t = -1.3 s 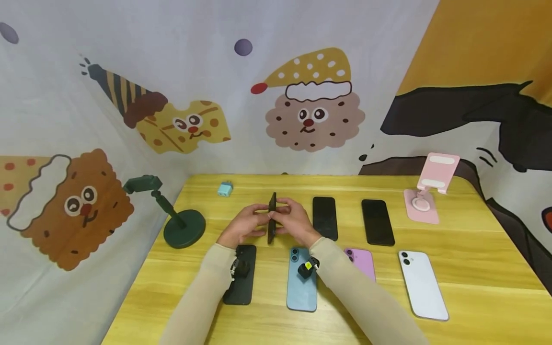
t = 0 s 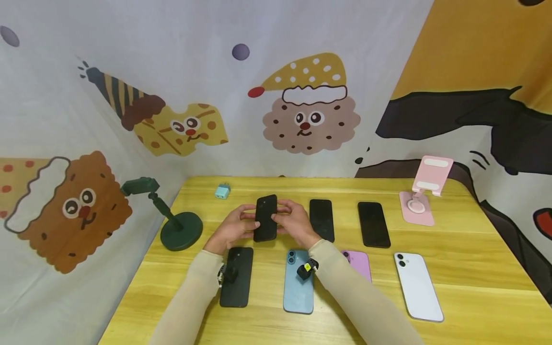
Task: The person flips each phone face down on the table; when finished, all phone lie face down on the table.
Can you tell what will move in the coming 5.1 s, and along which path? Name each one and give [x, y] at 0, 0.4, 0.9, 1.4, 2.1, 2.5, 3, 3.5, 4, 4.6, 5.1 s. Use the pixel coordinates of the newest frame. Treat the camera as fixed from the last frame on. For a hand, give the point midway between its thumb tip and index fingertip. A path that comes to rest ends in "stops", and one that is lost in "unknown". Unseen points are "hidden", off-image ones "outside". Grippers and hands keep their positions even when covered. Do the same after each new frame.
left hand: [259, 215] [261, 214] [261, 218] [260, 219] [261, 217] [270, 213] [288, 210] [305, 211] [313, 210] [311, 210] [319, 210]
right hand: [275, 208] [277, 211] [279, 216] [278, 217] [278, 219] [281, 216] [301, 209] [320, 207] [331, 207] [331, 211] [327, 210]

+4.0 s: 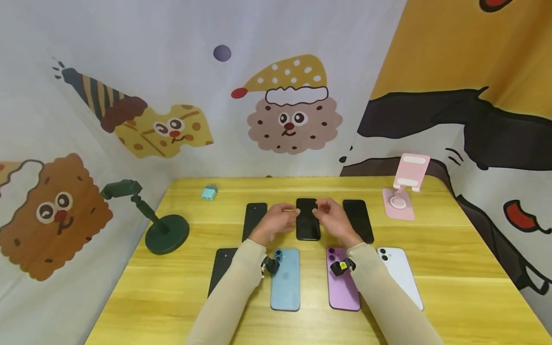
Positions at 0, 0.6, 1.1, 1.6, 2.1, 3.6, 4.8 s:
left hand: [299, 209] [297, 209] [305, 208] [313, 210] [308, 211] [303, 214] [304, 217]

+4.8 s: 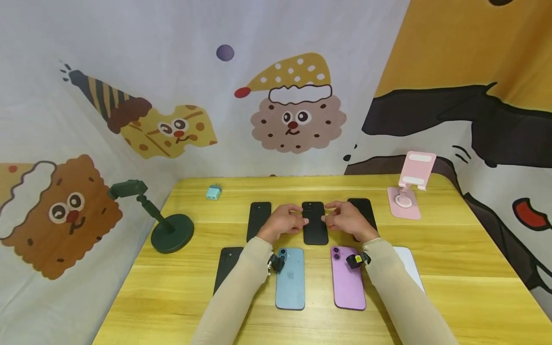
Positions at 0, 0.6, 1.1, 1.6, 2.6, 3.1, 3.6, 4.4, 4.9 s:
left hand: [308, 216] [322, 210] [344, 212] [351, 212] [358, 211] [366, 214] [365, 216] [359, 215] [356, 217]
right hand: [325, 213] [341, 208] [360, 205] [369, 206] [368, 206] [368, 205] [379, 207] [379, 206] [376, 211]

